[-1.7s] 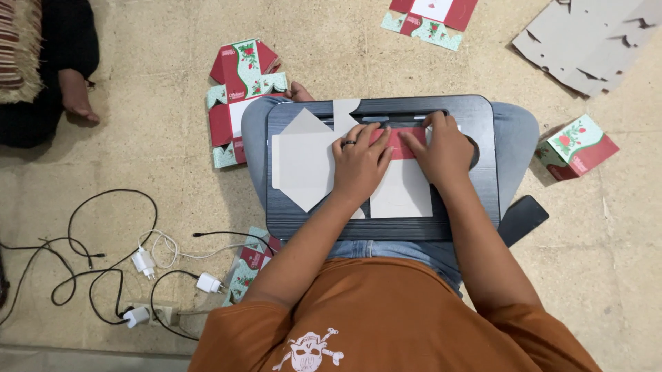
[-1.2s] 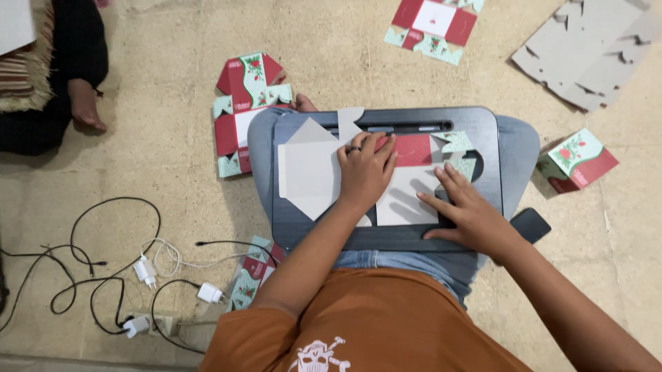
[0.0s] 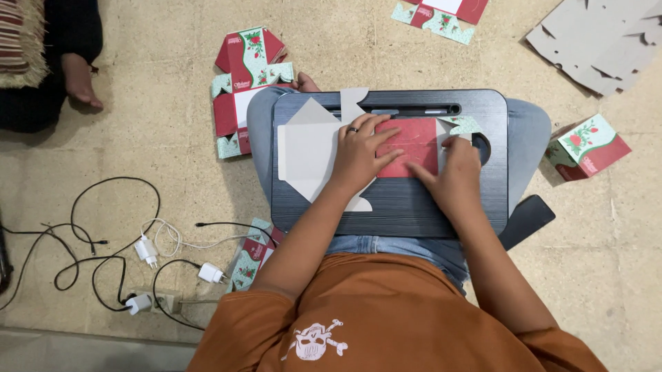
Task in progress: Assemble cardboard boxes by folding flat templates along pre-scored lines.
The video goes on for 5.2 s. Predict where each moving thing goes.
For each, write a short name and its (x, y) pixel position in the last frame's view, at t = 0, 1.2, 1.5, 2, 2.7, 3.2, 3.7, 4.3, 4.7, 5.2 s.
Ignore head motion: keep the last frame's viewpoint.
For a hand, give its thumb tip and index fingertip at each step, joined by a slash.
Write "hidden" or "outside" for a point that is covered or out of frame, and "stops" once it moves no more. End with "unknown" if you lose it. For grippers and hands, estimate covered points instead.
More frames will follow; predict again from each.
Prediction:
red and mint floral cardboard box template: (379, 151) (377, 150) (376, 150) (376, 150) (398, 155) (397, 157) (394, 156) (394, 153) (394, 158) (397, 159)
left hand: (400, 149)/(398, 129) (395, 150)/(397, 130) (395, 149)/(398, 130) (397, 145)/(397, 129) (385, 121)/(382, 92) (371, 126)/(369, 95) (367, 136)/(375, 128) (363, 148)/(374, 131) (364, 157)/(372, 137) (359, 157)/(365, 141)
right hand: (406, 168)/(442, 144) (393, 179)/(424, 150) (417, 173)/(437, 162) (389, 178)/(422, 164) (437, 169)/(447, 168) (424, 136)/(411, 131) (380, 141)/(377, 128) (381, 138)/(379, 133) (377, 149)/(374, 136) (384, 144)/(381, 136)

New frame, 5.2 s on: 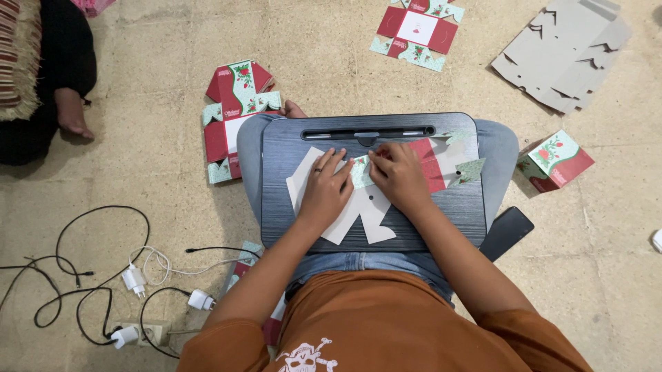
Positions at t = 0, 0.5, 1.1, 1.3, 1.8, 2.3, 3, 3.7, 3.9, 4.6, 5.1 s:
left hand: (347, 176)/(352, 160) (352, 177)/(351, 159) (368, 184)/(359, 150) (372, 180)/(362, 148) (363, 173)/(366, 154) (358, 176)/(365, 167) (369, 189)/(367, 169) (371, 196)/(366, 168) (371, 195)/(367, 167) (368, 191)/(367, 166) (363, 176)/(346, 152)
right hand: (370, 162)/(367, 155) (368, 164)/(363, 156) (381, 163)/(376, 154) (401, 180)/(390, 171) (387, 215)/(389, 198) (382, 241)/(380, 206) (360, 209)/(390, 180) (362, 206)/(392, 185) (380, 205)/(397, 185) (374, 212)/(385, 191) (368, 254)/(364, 223)

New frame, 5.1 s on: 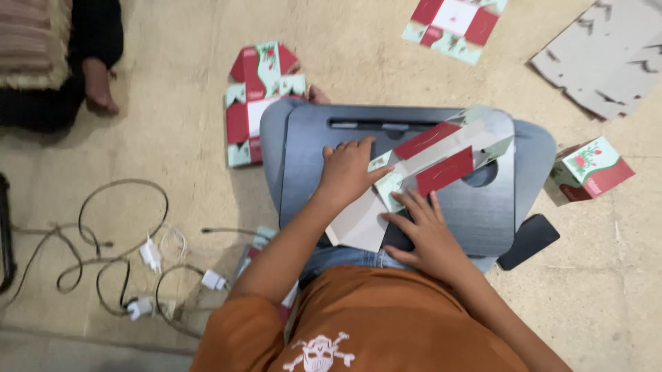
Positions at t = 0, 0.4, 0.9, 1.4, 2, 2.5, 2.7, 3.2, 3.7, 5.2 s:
red and mint floral cardboard box template: (405, 174) (389, 173) (357, 150) (357, 166) (361, 171) (352, 173) (350, 172) (350, 165) (351, 161) (353, 158)
left hand: (386, 168)/(370, 143) (366, 169)/(361, 163) (338, 159)/(333, 161) (403, 230)/(404, 225) (399, 225)/(410, 213) (404, 188)/(412, 168) (408, 179)/(417, 159) (406, 173)/(415, 156) (409, 175)/(415, 159) (392, 163)/(414, 157)
right hand: (384, 248)/(383, 217) (381, 244)/(374, 215) (391, 220)/(397, 174) (426, 195)/(413, 184) (417, 201)/(414, 195) (451, 160)/(450, 132) (440, 158)/(443, 143) (434, 151)/(449, 149) (440, 156)/(447, 152) (420, 168)/(446, 149)

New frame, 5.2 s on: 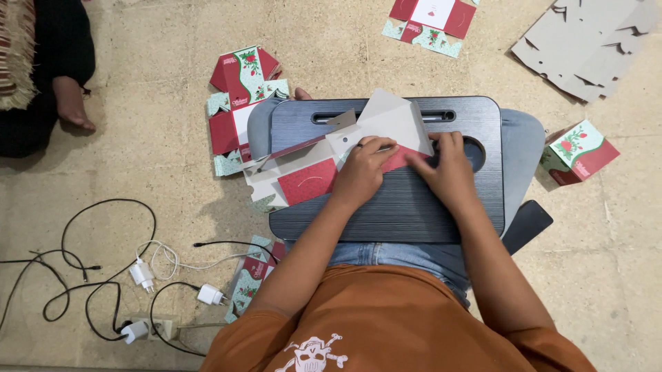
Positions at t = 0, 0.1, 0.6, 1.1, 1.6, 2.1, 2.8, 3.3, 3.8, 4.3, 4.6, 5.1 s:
red and mint floral cardboard box template: (337, 155) (337, 156) (336, 155) (340, 155) (354, 165) (355, 164) (357, 163) (356, 164) (356, 164) (353, 165) (354, 169) (368, 178)
left hand: (377, 157)/(399, 149) (376, 157)/(398, 149) (379, 158)/(398, 151) (386, 163)/(402, 156) (404, 167)/(415, 162) (401, 170)/(414, 146) (406, 169)/(415, 151) (424, 176)/(415, 141) (423, 175)/(414, 144) (422, 174)/(415, 147) (422, 187)/(419, 177) (428, 198)/(451, 186)
right hand: (405, 159)/(429, 139) (390, 167)/(427, 139) (417, 153)/(431, 141) (427, 157)/(442, 133) (420, 142)/(421, 124) (424, 139)/(444, 113) (414, 136)/(452, 106) (458, 139)/(455, 127) (442, 154)/(444, 139) (435, 198)/(440, 176) (429, 181)/(449, 164) (459, 147)/(463, 147)

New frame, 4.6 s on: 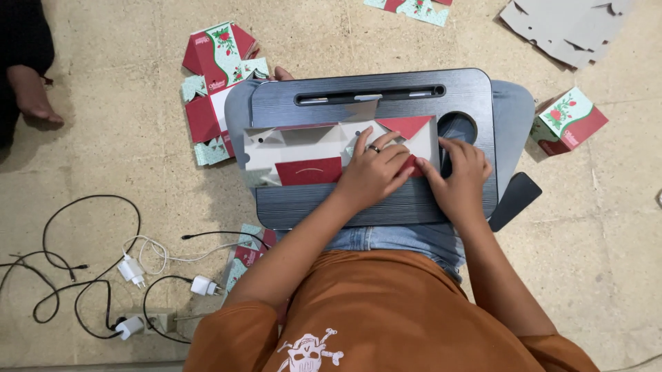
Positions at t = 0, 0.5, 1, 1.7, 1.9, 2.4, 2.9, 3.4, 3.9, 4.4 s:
red and mint floral cardboard box template: (342, 152) (357, 161) (392, 148) (386, 149) (388, 151) (371, 149) (369, 148) (355, 146) (361, 147) (361, 146)
left hand: (413, 168)/(409, 157) (419, 180)/(443, 166) (372, 167)/(389, 145) (418, 179)/(412, 168) (412, 167)/(410, 178) (406, 132)/(404, 102) (385, 119)/(376, 87) (397, 153)/(402, 129) (413, 170)/(403, 128) (399, 153)/(400, 131)
right hand: (420, 161)/(440, 142) (450, 124)/(455, 123) (480, 111)/(469, 99) (444, 146)/(468, 99) (446, 140)/(464, 104) (416, 161)/(423, 130) (410, 181)/(394, 151) (398, 204)/(390, 165) (414, 134)/(429, 130) (415, 129)/(430, 132)

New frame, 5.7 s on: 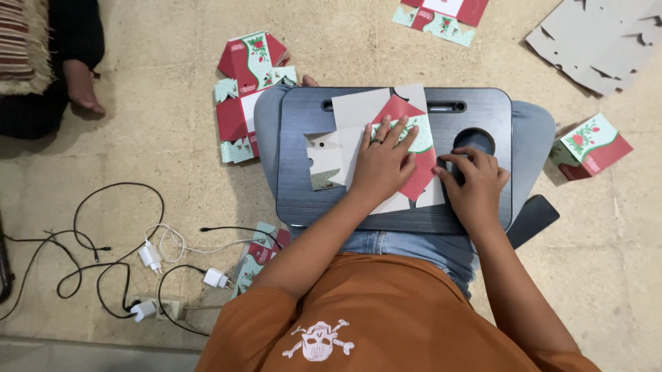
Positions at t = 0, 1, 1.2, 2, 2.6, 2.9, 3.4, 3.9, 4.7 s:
red and mint floral cardboard box template: (376, 152) (378, 153) (377, 154) (382, 155) (394, 158) (393, 159) (391, 156) (386, 149) (385, 149)
left hand: (412, 155)/(417, 130) (412, 150)/(419, 134) (414, 150)/(413, 128) (377, 134)/(366, 104) (386, 137)/(369, 99) (377, 128)/(384, 113) (406, 158)/(402, 106) (417, 146)/(440, 124) (425, 144)/(437, 126)
right hand: (437, 168)/(443, 160) (435, 145)/(436, 140) (424, 120)/(427, 110) (387, 143)/(396, 102) (418, 151)/(406, 108) (447, 138)/(422, 107) (469, 118)/(447, 106) (459, 124)/(466, 107) (455, 129)/(455, 117)

